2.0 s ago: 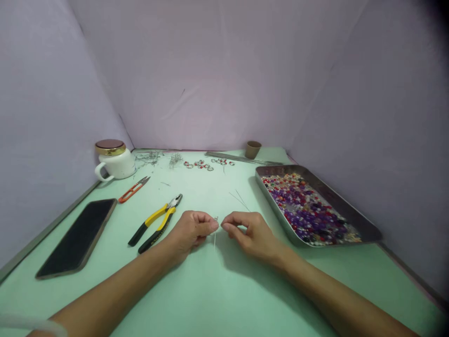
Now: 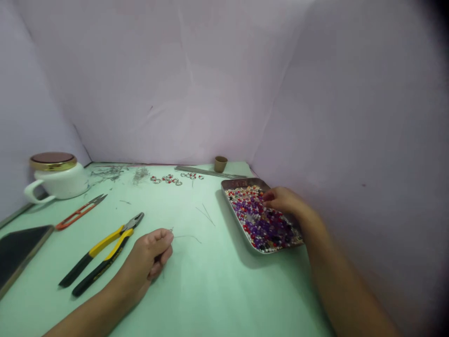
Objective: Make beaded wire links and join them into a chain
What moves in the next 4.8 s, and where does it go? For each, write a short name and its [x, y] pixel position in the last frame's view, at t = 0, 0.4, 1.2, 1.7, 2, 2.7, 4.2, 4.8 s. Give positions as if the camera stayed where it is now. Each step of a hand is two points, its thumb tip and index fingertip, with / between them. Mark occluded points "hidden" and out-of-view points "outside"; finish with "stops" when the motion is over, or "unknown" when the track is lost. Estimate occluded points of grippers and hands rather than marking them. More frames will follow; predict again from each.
thin wire with small chain links: [173, 236] [173, 235] [174, 236] [175, 236] [161, 227] [158, 227] [171, 248] [179, 255]
red bead: hidden hidden hidden hidden [187, 235] [173, 258] [170, 247] [180, 257]
left hand: [175, 232]/[165, 248] [174, 231]/[165, 250] [177, 232]/[166, 251] [175, 234]/[168, 247] [163, 223]/[156, 236] [159, 224]/[156, 231] [169, 241]/[162, 250] [181, 250]/[175, 258]
right hand: [264, 204]/[263, 203] [273, 219]/[268, 212] [256, 224]/[250, 223] [256, 219]/[252, 220] [195, 231]/[191, 232] [173, 261]/[172, 253] [187, 262]/[178, 268] [184, 260]/[176, 256]

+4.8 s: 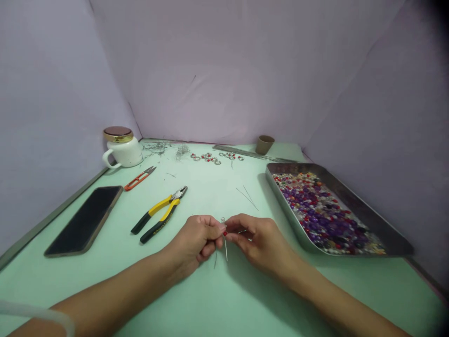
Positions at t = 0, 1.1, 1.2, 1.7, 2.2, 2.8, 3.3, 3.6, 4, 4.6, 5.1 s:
thin wire with small chain links: [224, 231] [226, 232] [222, 232] [215, 290] [224, 221] [222, 223] [223, 225] [223, 226] [217, 244] [221, 258] [217, 252]
red bead: [225, 233] [228, 233] [221, 235] [211, 290] [224, 217] [222, 221] [225, 225] [225, 229] [219, 248] [220, 265] [217, 259]
left hand: [227, 227]/[220, 233] [227, 232]/[222, 237] [222, 241]/[219, 242] [209, 290]/[213, 285] [213, 205]/[213, 210] [218, 223]/[221, 230] [221, 225]/[222, 234] [212, 225]/[213, 231] [208, 230]/[203, 237] [222, 241]/[218, 245] [208, 233]/[227, 232]
right hand: [230, 237]/[222, 232] [233, 235]/[228, 239] [232, 240]/[230, 240] [221, 292]/[222, 280] [227, 224]/[225, 229] [222, 232]/[223, 226] [225, 228]/[222, 224] [224, 233]/[223, 232] [219, 255]/[219, 256] [222, 270]/[219, 269] [219, 265]/[219, 261]

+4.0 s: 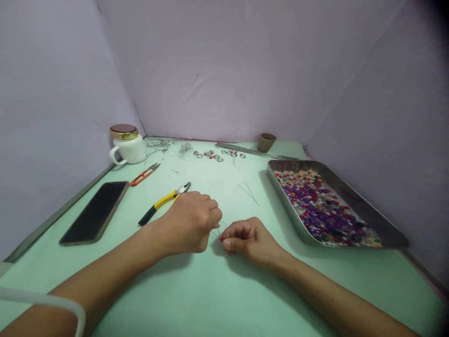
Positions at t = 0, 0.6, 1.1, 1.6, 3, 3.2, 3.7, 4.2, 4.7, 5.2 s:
thin wire with small chain links: [220, 235] [224, 247] [220, 242] [217, 244] [227, 218] [226, 223] [226, 223] [226, 224] [229, 225] [229, 228]
red bead: [222, 239] [224, 253] [221, 247] [219, 249] [229, 222] [227, 224] [227, 225] [227, 225] [229, 226] [230, 229]
left hand: [212, 222]/[207, 228] [225, 232]/[221, 235] [212, 225]/[229, 224] [207, 219]/[223, 225] [218, 221]/[220, 214] [222, 227]/[225, 227] [224, 225]/[224, 229] [224, 222]/[224, 227] [222, 224]/[225, 229] [224, 227]/[224, 230]
right hand: [222, 244]/[222, 246] [225, 256]/[223, 257] [222, 253]/[222, 250] [218, 255]/[221, 252] [226, 224]/[228, 226] [225, 227]/[227, 229] [226, 227]/[228, 229] [226, 224]/[228, 226] [229, 228]/[230, 231] [231, 230]/[232, 235]

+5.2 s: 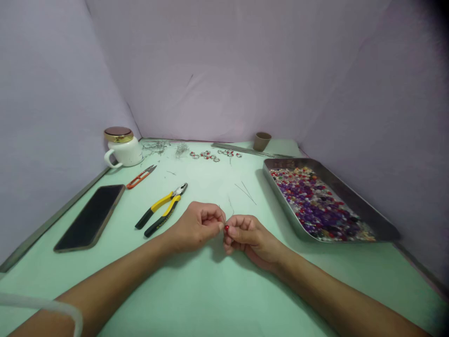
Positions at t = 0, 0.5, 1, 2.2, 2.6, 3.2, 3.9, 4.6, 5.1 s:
thin wire with small chain links: [226, 227] [221, 217] [222, 222] [226, 232] [227, 235] [224, 235] [227, 235] [225, 252] [224, 250]
red bead: [227, 228] [220, 213] [222, 221] [223, 226] [224, 228] [222, 229] [225, 229] [225, 247] [224, 244]
small silver bead: hidden hidden hidden hidden hidden hidden [285, 178] [229, 214] [229, 219]
left hand: [220, 227]/[221, 230] [217, 212]/[216, 215] [219, 219]/[218, 222] [221, 225]/[220, 227] [228, 225]/[219, 229] [224, 224]/[213, 230] [222, 228]/[220, 229] [221, 245]/[223, 246] [219, 243]/[222, 242]
right hand: [227, 230]/[229, 234] [232, 214]/[223, 216] [224, 227]/[222, 226] [276, 177]/[275, 183] [335, 194]/[331, 195] [298, 201]/[293, 200] [287, 179]/[290, 178] [230, 213]/[224, 210] [230, 221]/[225, 215]

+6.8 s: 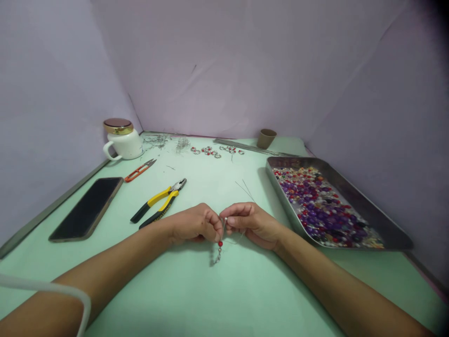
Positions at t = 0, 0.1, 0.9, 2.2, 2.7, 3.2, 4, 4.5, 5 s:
thin wire with small chain links: [220, 249] [220, 249] [223, 233] [224, 220] [224, 219] [219, 213] [220, 217] [224, 213] [224, 215]
red bead: [220, 243] [220, 243] [222, 230] [224, 220] [224, 220] [219, 217] [219, 220] [222, 219] hidden
left hand: [218, 242]/[219, 241] [217, 242]/[219, 242] [219, 228]/[219, 229] [221, 220]/[220, 223] [224, 218]/[221, 228] [221, 207]/[217, 217] [221, 212]/[219, 224] [224, 211]/[219, 218] [224, 217]/[222, 223]
right hand: [227, 223]/[222, 217] [227, 223]/[222, 217] [243, 195]/[239, 192] [228, 231]/[225, 218] [222, 226]/[224, 221] [221, 218]/[218, 215] [221, 223]/[216, 213] [224, 217]/[222, 212] [223, 218]/[225, 219]

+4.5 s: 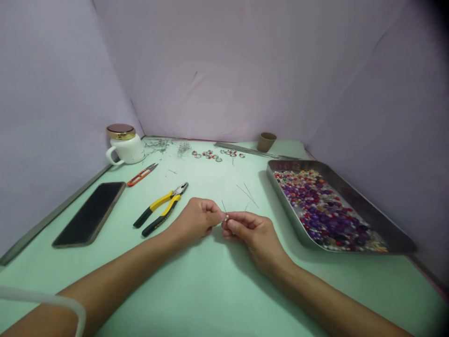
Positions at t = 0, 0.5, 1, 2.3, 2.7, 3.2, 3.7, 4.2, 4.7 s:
thin wire with small chain links: [227, 217] [227, 220] [226, 231] [220, 234] [225, 222] [227, 219] [222, 228] [226, 220] [227, 228]
small silver bead: [227, 218] [227, 221] [227, 232] [222, 237] [226, 225] [227, 223] [222, 232] [228, 222] [228, 229]
left hand: [227, 215]/[222, 222] [227, 221]/[225, 228] [217, 229]/[221, 235] [203, 222]/[208, 229] [216, 216]/[217, 217] [218, 215]/[223, 219] [217, 224]/[223, 232] [213, 214]/[217, 218] [218, 224]/[221, 230]
right hand: [227, 222]/[225, 216] [226, 223]/[228, 224] [226, 233]/[229, 237] [221, 240]/[223, 243] [226, 227]/[228, 227] [229, 225]/[227, 227] [220, 232]/[224, 233] [231, 224]/[229, 226] [227, 231]/[229, 235]

